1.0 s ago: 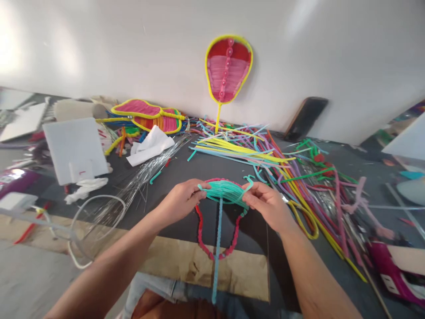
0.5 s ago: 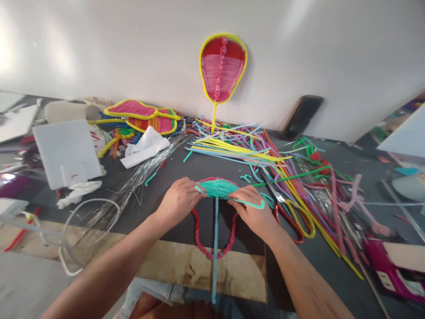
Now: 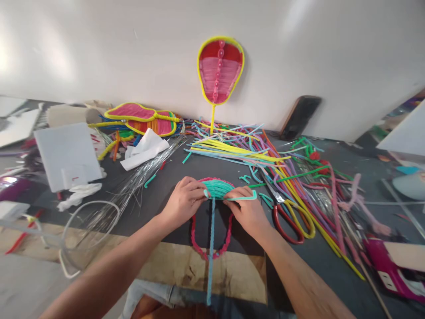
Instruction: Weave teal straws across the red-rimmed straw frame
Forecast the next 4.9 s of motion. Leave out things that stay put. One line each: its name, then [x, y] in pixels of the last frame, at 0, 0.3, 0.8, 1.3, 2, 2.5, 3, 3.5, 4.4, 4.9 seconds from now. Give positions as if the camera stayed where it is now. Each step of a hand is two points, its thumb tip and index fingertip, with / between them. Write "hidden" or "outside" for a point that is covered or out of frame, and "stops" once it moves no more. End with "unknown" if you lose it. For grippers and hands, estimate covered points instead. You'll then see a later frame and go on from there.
red-rimmed frame with teal weave and blue handle: [212, 218] [215, 218] [212, 221] [211, 221] [205, 223] [205, 221] [204, 222] [204, 222] stops
teal pipe-cleaner straw: [224, 200] [223, 199] [222, 203] [222, 199] [216, 197] [217, 199] [217, 198] [216, 196] [213, 191] [211, 189]
right hand: [225, 200]/[224, 201] [223, 200]/[222, 201] [223, 203]/[222, 205] [221, 200]/[219, 200] [217, 202]/[217, 201] [217, 202]/[215, 202] [214, 202]/[213, 201] [215, 201]/[212, 201] [212, 200]/[211, 202] [215, 197]/[213, 193]

